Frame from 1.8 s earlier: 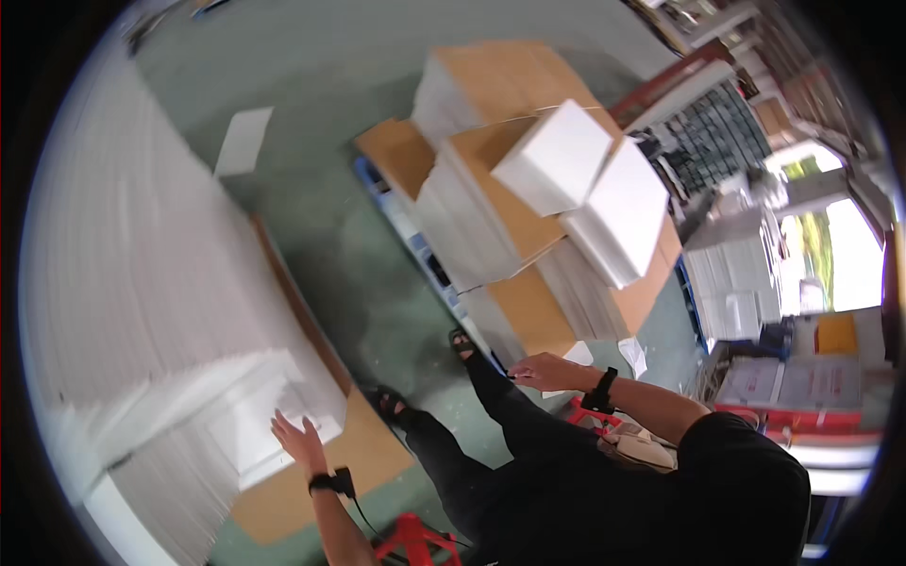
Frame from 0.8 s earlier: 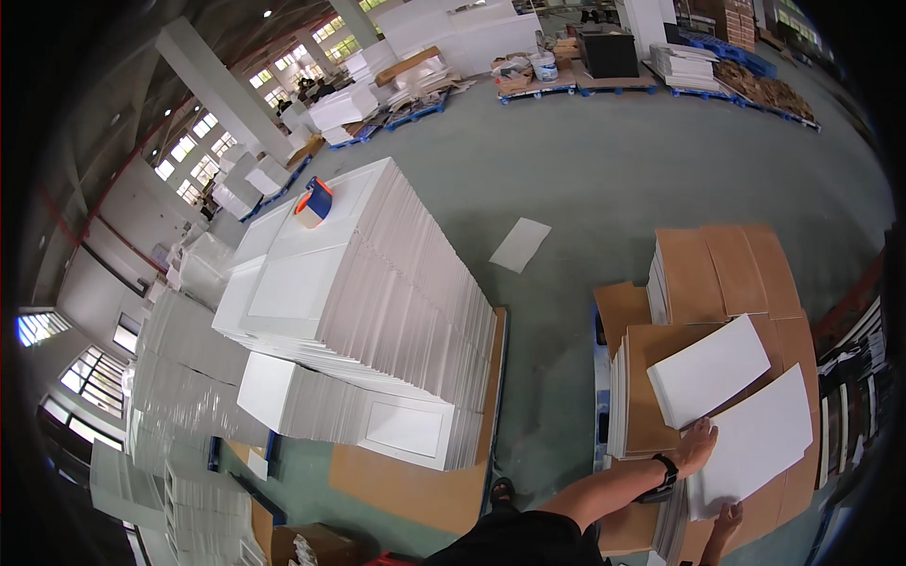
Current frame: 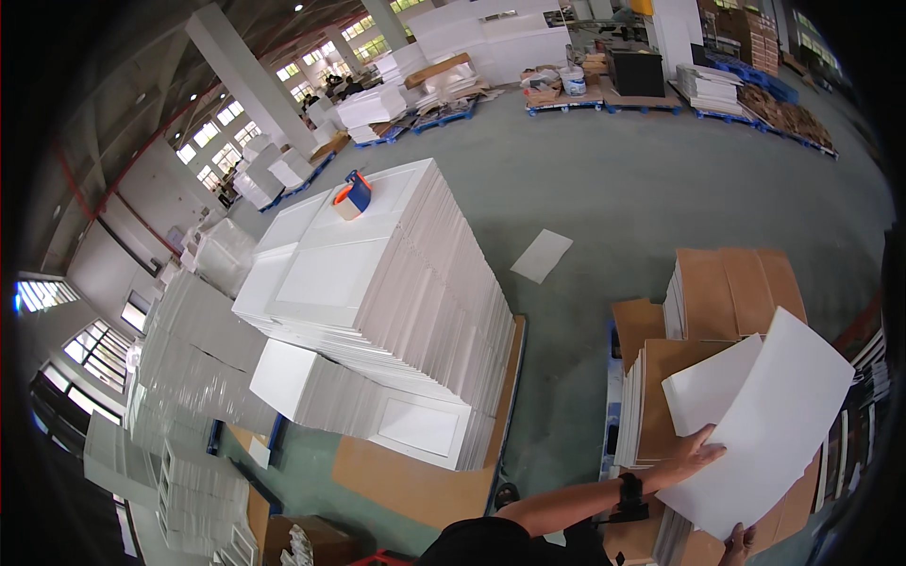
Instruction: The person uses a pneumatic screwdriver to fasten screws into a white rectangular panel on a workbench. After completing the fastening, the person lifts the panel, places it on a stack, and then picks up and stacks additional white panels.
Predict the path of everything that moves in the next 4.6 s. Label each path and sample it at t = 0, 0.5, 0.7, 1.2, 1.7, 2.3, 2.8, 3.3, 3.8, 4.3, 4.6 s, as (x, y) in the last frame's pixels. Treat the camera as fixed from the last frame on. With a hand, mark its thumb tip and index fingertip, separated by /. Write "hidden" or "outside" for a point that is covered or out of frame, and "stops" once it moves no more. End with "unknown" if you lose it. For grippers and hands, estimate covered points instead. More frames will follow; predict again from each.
large white sheet: (757, 424) (543, 455) (485, 466) (442, 457) (438, 452) (425, 439) (412, 424) stops
left hand: (719, 448)/(719, 428) (511, 486)/(517, 484) (469, 501)/(472, 507) (434, 492)/(438, 490) (410, 477)/(412, 479) (397, 463)/(401, 466) (392, 448)/(393, 453) (399, 446)/(395, 448) stops
right hand: (739, 525)/(738, 524) (634, 499)/(637, 491) (581, 494)/(583, 492) (518, 468)/(525, 473) (509, 454)/(515, 459) (493, 443)/(502, 447) (472, 422)/(479, 426) stops

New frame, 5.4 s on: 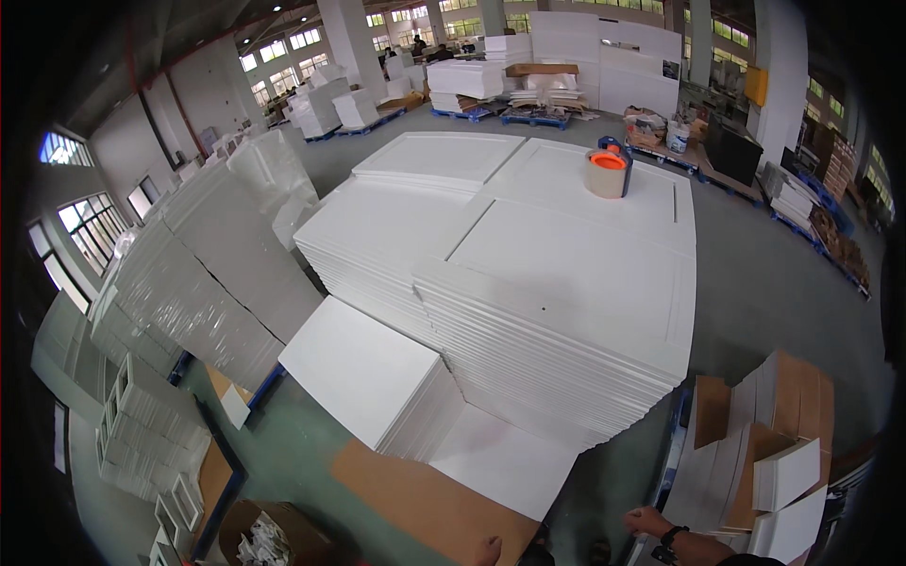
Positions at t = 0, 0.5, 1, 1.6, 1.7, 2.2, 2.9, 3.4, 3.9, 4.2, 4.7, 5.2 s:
left hand: (497, 536)/(496, 537) outside outside/(551, 565) (562, 564)/(564, 562) (561, 563)/(563, 561) (565, 561)/(565, 558) outside (564, 565)/(562, 561) (566, 565)/(565, 564) outside outside outside
right hand: (622, 516)/(621, 520) (659, 514)/(656, 518) (717, 483)/(711, 469) unknown

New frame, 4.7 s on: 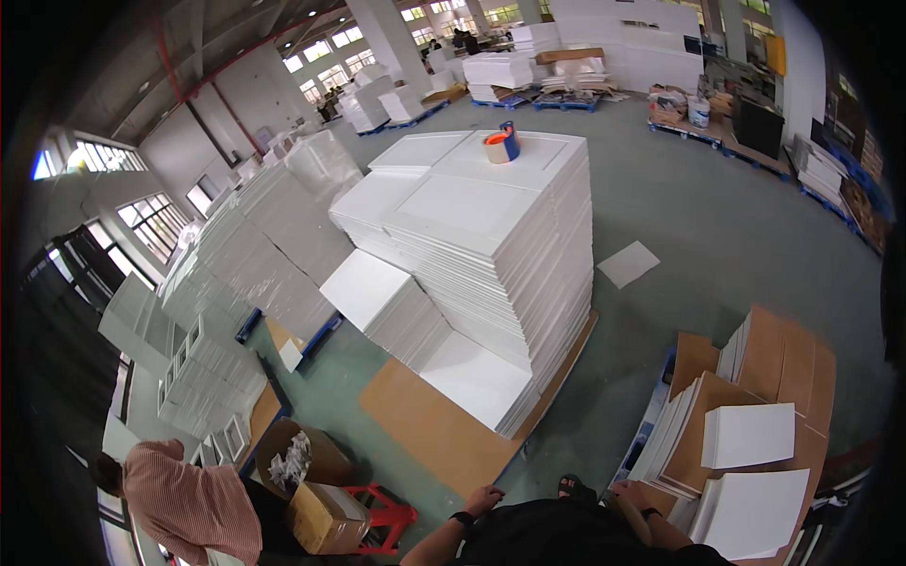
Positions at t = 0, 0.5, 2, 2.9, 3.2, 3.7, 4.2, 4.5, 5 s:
left hand: (501, 495)/(503, 493) (478, 533)/(483, 533) outside outside outside outside outside outside outside
right hand: (613, 484)/(612, 491) (581, 477)/(583, 481) (509, 481)/(519, 479) outside/(449, 565) outside outside outside outside outside

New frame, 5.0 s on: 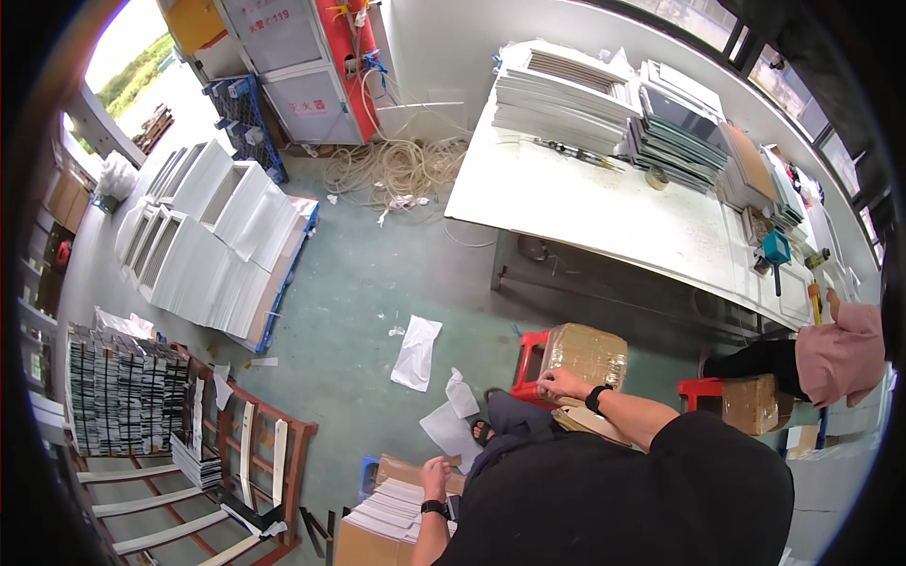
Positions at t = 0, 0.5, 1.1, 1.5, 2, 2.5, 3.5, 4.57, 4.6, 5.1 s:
left hand: (440, 460)/(444, 456) (396, 428)/(401, 429) (334, 272)/(339, 275) (312, 227)/(316, 229) (335, 185)/(337, 189) (342, 165)/(344, 169) (350, 146)/(351, 150) (350, 152)/(351, 157) (350, 152)/(351, 157) (368, 157)/(369, 165)
right hand: (538, 382)/(539, 388) (460, 318)/(464, 325) (420, 225)/(423, 233) (415, 235)/(415, 244) (400, 216)/(399, 223) (396, 199)/(396, 205) (383, 144)/(376, 147) (408, 171)/(401, 173) (409, 169)/(402, 170) (436, 163)/(433, 169)

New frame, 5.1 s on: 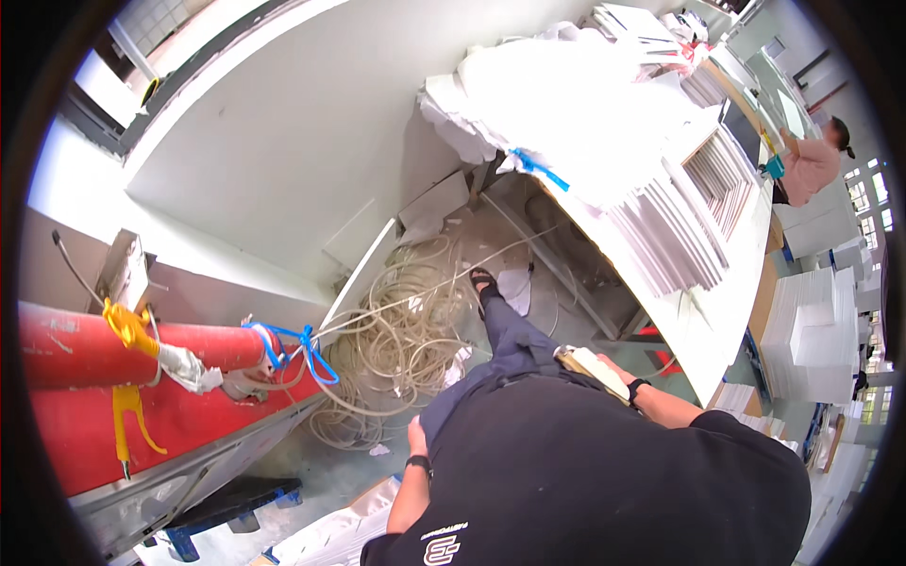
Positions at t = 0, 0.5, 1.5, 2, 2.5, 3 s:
left hand: (419, 416)/(425, 417) (425, 471)/(428, 466) (426, 414)/(428, 413) (424, 292)/(424, 284) (529, 153)/(529, 137) (551, 60)/(548, 56)
right hand: (576, 362)/(572, 367) (552, 373)/(552, 371) (603, 271)/(603, 269) (600, 268)/(604, 273) (600, 262)/(602, 273) (592, 256)/(596, 270)

